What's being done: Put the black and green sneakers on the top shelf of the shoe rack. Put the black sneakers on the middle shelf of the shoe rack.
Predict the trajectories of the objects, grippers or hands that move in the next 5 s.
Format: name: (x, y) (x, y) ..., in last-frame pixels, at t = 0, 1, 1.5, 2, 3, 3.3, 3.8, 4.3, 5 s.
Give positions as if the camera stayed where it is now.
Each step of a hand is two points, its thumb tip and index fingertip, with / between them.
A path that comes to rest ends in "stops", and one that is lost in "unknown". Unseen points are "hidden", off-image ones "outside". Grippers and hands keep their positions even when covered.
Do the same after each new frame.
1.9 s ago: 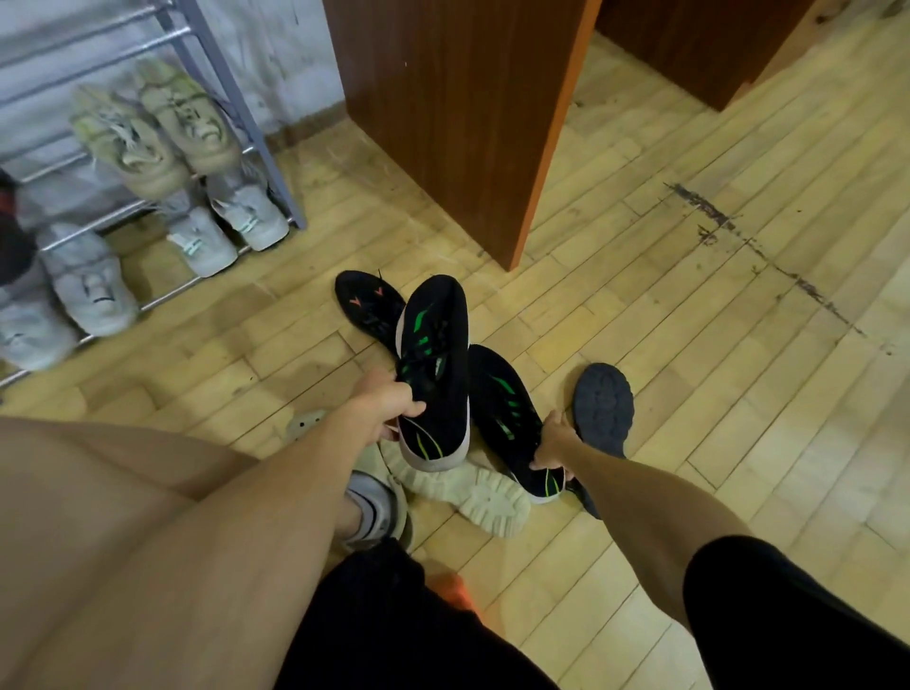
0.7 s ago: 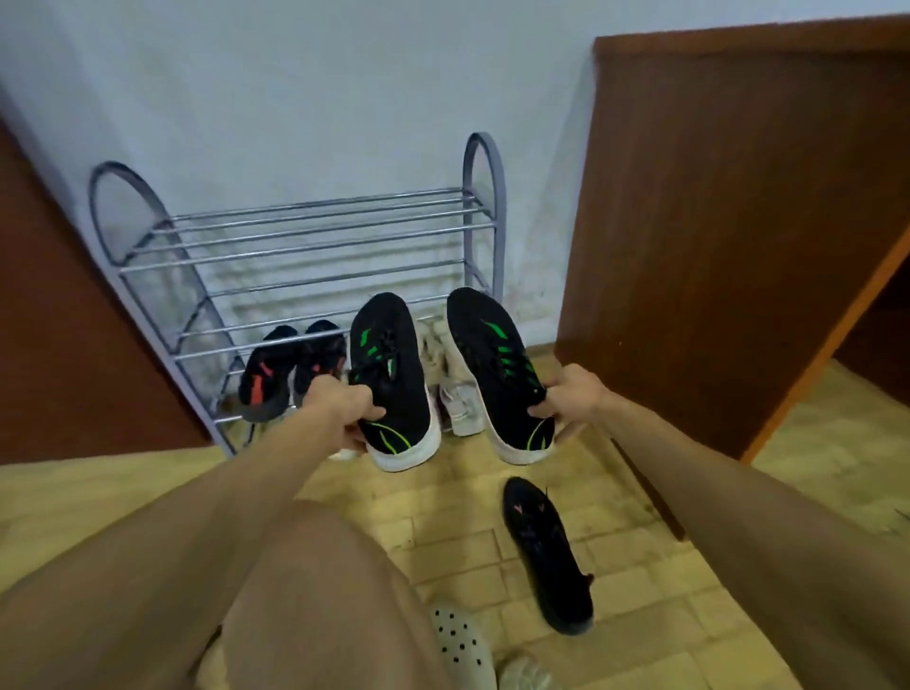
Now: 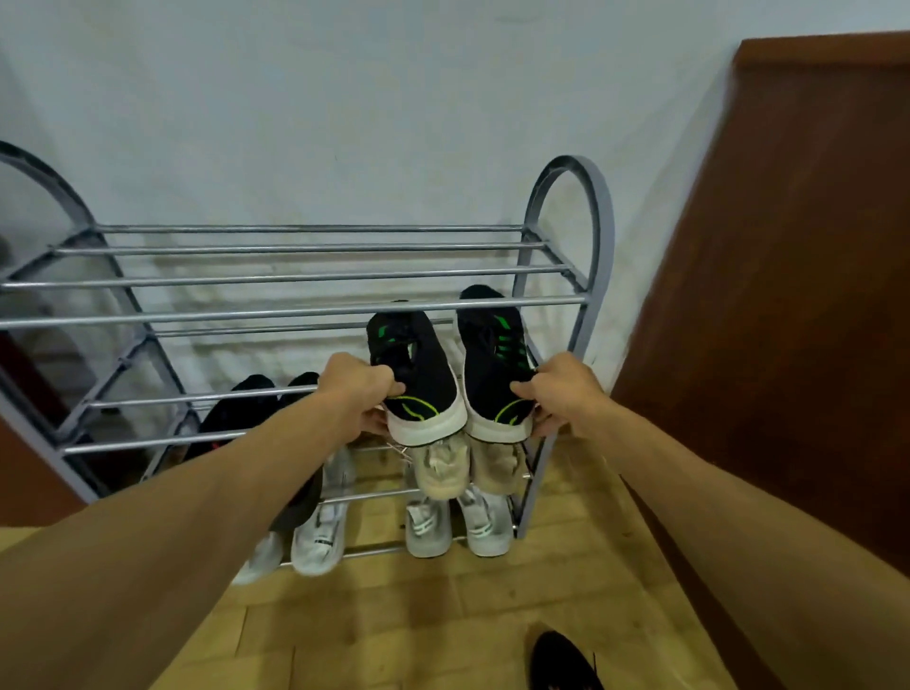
black and green sneaker: (415, 373) (415, 354) stops
black sneaker with orange marks: (563, 664) (563, 664) (563, 664) outside (351, 405) (17, 428) outside outside outside
left hand: (400, 394)/(392, 386) (544, 564)/(548, 570) outside outside (328, 631)/(327, 595) outside outside outside outside
right hand: (511, 387)/(524, 396) (619, 581)/(597, 564) outside outside (408, 667)/(382, 543) outside outside outside outside

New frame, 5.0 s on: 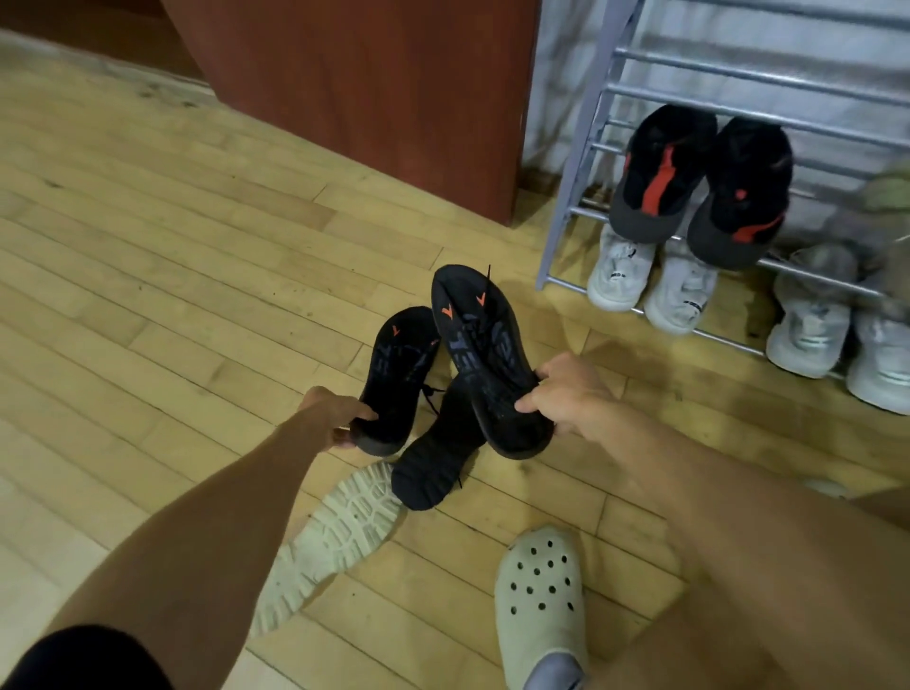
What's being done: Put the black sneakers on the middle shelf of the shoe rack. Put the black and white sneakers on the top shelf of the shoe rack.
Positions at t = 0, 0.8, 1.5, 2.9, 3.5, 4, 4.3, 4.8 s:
black sneaker with orange marks: (491, 361) (759, 232) (905, 62) (862, 76) stops
black sneaker with orange marks: (397, 378) (575, 223) (775, 11) (753, 53) stops
black and white mesh sneaker: (435, 452) (435, 452) (435, 452) (435, 452) (457, 437) (505, 479) (497, 486) (497, 500)
left hand: (376, 425)/(360, 423) (559, 300)/(530, 303) (767, 59)/(723, 72) (422, 461)/(420, 452) (422, 471)/(406, 459) (465, 520)/(459, 498) (451, 498)/(445, 449) (464, 528)/(463, 519)
right hand: (514, 404)/(525, 388) (846, 323)/(834, 298) outside (472, 460)/(489, 472) (489, 473)/(492, 480) (558, 485)/(559, 487) (571, 484)/(569, 495) (565, 479)/(561, 490)

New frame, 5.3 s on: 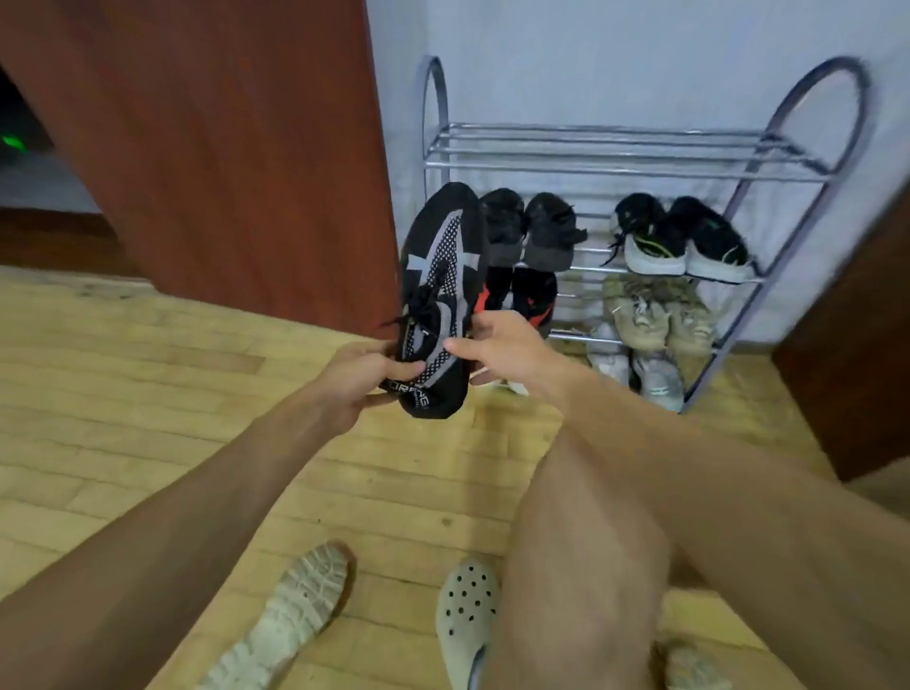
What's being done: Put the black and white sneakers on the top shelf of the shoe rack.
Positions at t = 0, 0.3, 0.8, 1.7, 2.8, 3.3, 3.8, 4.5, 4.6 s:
black and white mesh sneaker: (439, 300) (565, 220) (831, 269) outside (815, 649) (860, 593) (771, 267) (702, 118) (702, 130)
black and white mesh sneaker: hidden hidden outside outside outside outside outside (817, 85) (801, 100)
left hand: (425, 372)/(429, 349) (584, 291)/(578, 273) outside outside outside/(821, 682) (896, 677)/(839, 631) (777, 336)/(749, 316) (701, 135)/(685, 136) (697, 134)/(687, 138)
right hand: (447, 341)/(448, 337) (617, 257)/(602, 249) outside outside outside outside outside (800, 134)/(798, 139) (791, 136)/(789, 143)

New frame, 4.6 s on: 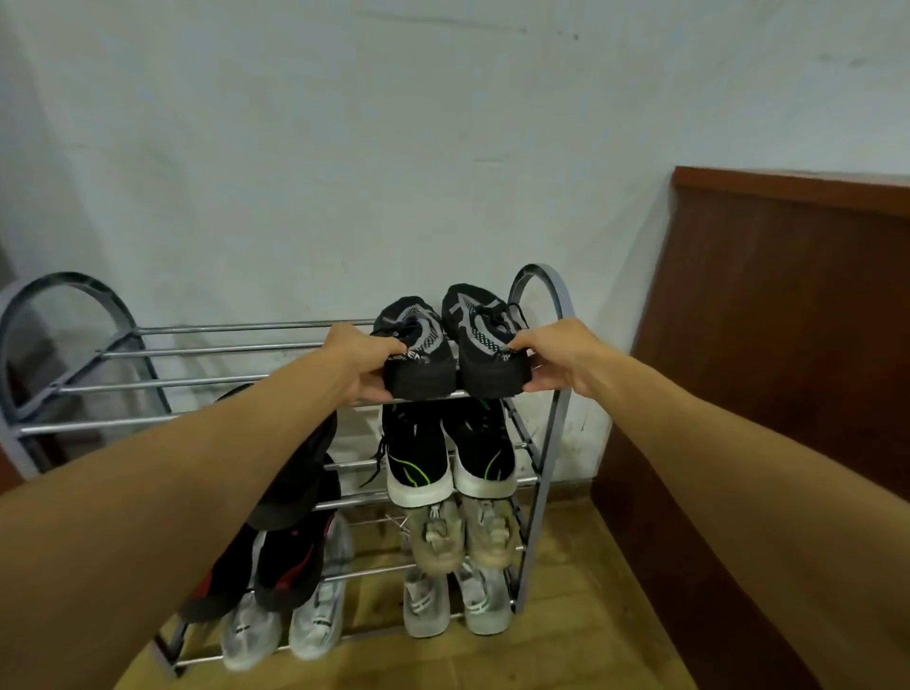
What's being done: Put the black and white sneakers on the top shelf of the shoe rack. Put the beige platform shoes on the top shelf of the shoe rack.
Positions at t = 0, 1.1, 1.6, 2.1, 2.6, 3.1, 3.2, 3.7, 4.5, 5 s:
beige platform shoe: outside outside outside outside outside outside outside outside (426, 659) outside
left hand: (410, 355)/(402, 357) outside outside outside outside outside outside outside outside outside
right hand: (508, 349)/(511, 352) outside outside outside outside outside outside outside outside outside

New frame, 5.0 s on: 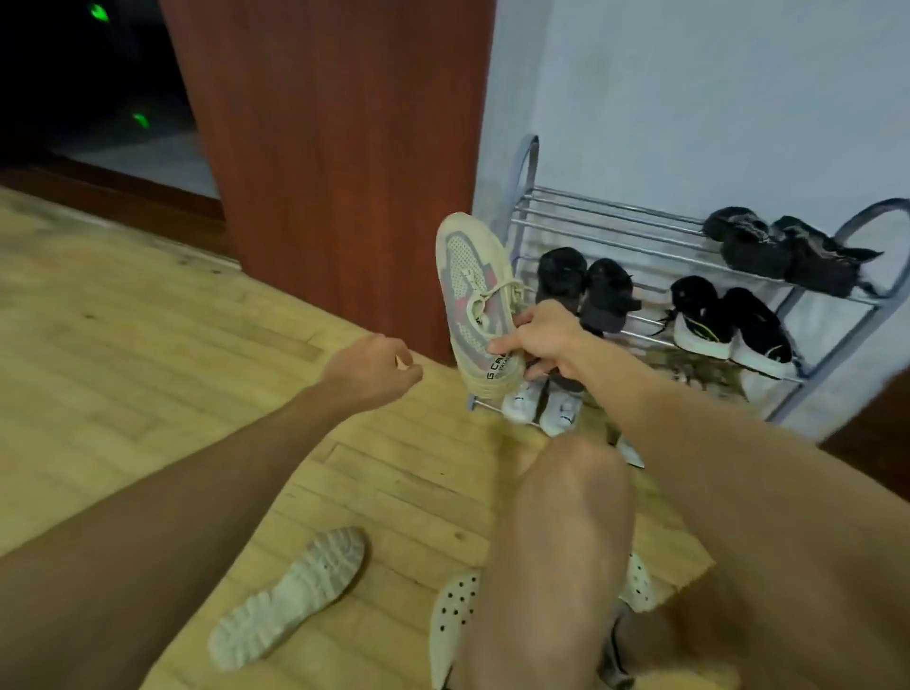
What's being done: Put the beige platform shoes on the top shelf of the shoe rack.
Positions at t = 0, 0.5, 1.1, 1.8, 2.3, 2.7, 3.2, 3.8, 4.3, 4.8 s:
beige platform shoe: (481, 306) (372, 461) (397, 525) (403, 528) (411, 536) (420, 532) (438, 403) (683, 220) (669, 209) (661, 217)
beige platform shoe: (289, 598) (289, 598) (306, 593) (342, 597) (348, 602) (358, 605) (348, 410) (629, 193) (624, 182) (622, 189)
left hand: (421, 366)/(412, 365) (321, 527)/(315, 522) (290, 616)/(273, 590) (342, 623)/(346, 613) (324, 658)/(308, 625) (351, 655)/(340, 645) (358, 456)/(350, 450) (602, 231)/(581, 216) (603, 196)/(595, 197) (605, 200)/(590, 195)
right hand: (481, 352)/(498, 341) (373, 497)/(383, 480) (406, 561)/(413, 549) (410, 566)/(419, 550) (423, 571)/(432, 553) (427, 564)/(438, 549) (450, 446)/(460, 418) (689, 251)/(702, 236) (677, 212)/(678, 221) (676, 217)/(672, 236)

